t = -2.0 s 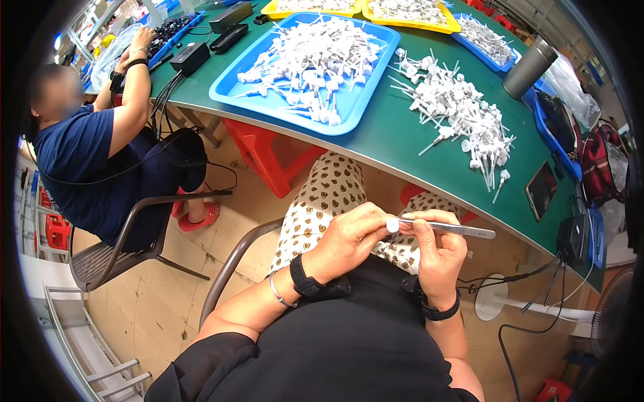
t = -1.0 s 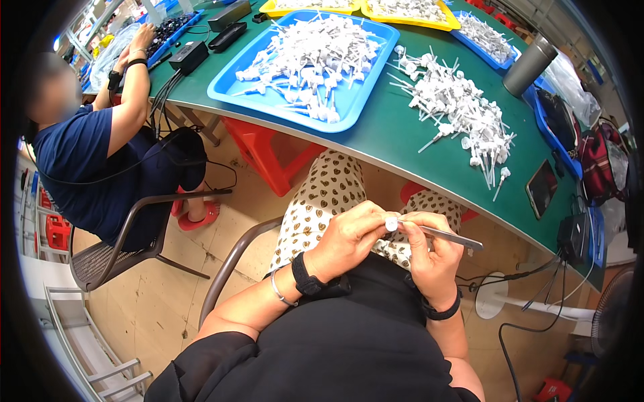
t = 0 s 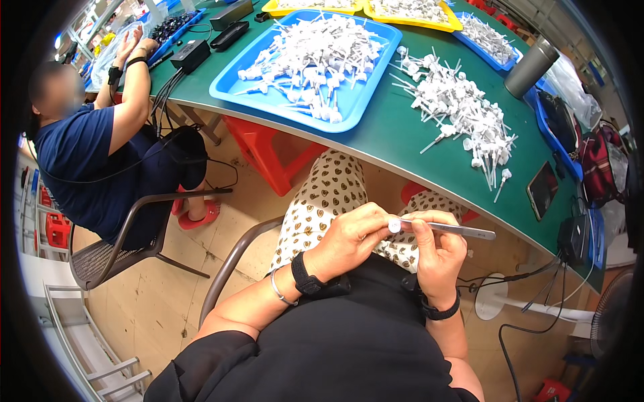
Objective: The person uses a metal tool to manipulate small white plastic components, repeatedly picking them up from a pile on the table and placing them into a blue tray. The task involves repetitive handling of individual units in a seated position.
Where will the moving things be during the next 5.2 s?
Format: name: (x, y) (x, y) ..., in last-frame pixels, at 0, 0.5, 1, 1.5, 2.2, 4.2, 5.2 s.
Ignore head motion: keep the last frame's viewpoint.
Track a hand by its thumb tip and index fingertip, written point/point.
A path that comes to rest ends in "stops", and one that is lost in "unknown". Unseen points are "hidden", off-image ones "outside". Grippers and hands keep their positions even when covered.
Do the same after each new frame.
metal tweezers: (449, 228) (447, 226) (447, 225) (441, 231) (472, 223) (451, 232) (435, 220)
white plastic stemmed component: (394, 225) (393, 225) (393, 226) (392, 228) (370, 175) hidden hidden
white plastic stemmed component: (446, 133) (446, 133) (446, 133) (446, 133) (446, 133) (394, 222) (384, 214)
left hand: (389, 231)/(399, 220) (389, 230)/(399, 220) (389, 232)/(399, 221) (389, 232)/(399, 222) (364, 171)/(375, 162) (390, 227)/(397, 221) (387, 228)/(399, 215)
right hand: (414, 221)/(415, 216) (414, 221)/(413, 216) (414, 219)/(412, 217) (410, 224)/(411, 219) (453, 214)/(451, 206) (419, 223)/(420, 216) (410, 221)/(401, 213)

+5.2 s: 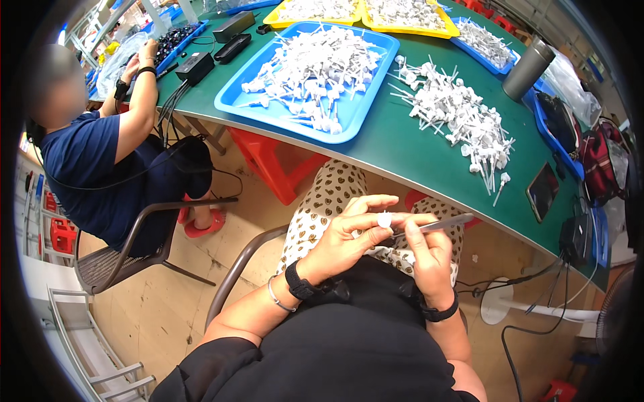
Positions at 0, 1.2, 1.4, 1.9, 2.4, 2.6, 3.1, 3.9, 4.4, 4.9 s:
metal tweezers: (435, 225) (409, 220) (413, 221) (449, 222) (441, 234) (438, 239) (438, 234) (438, 231) stops
white plastic stemmed component: (384, 220) (387, 223) (389, 228) (380, 222) (382, 226) (384, 228) (385, 230) stops
left hand: (388, 234)/(399, 222) (384, 227)/(392, 226) (389, 239)/(395, 224) (383, 227)/(382, 220) (382, 230)/(383, 224) (383, 231)/(385, 225) (381, 233)/(384, 227) stops
right hand: (410, 227)/(401, 219) (392, 230)/(387, 227) (394, 230)/(385, 225) (448, 220)/(426, 202) (410, 234)/(414, 220) (403, 235)/(407, 223) (405, 229)/(406, 223) (406, 227)/(406, 223) (406, 227)/(406, 222) (403, 227)/(401, 227)

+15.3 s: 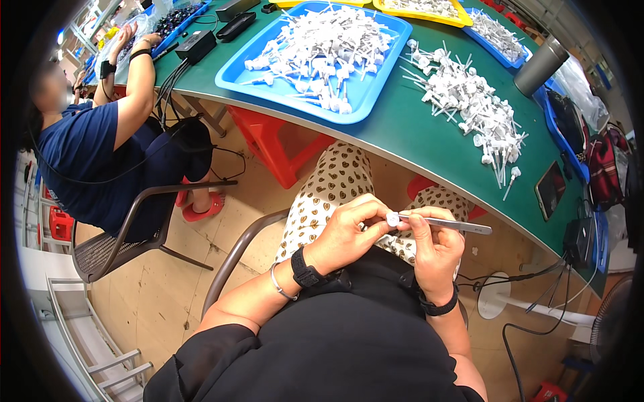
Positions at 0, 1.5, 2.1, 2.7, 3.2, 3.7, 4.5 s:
metal tweezers: (445, 223) (444, 221) (458, 220) (473, 217) (479, 214) (473, 219) (454, 228)
left hand: (390, 224)/(393, 219) (390, 229)/(395, 221) (389, 215)/(393, 208) (429, 121)/(440, 111) (462, 134)/(456, 123) (435, 149)/(413, 158) (389, 223)/(393, 211)
right hand: (412, 217)/(411, 213) (411, 219)/(409, 218) (431, 215)/(433, 206) (450, 209)/(450, 201) (461, 206)/(459, 199) (452, 212)/(451, 203) (424, 220)/(426, 210)

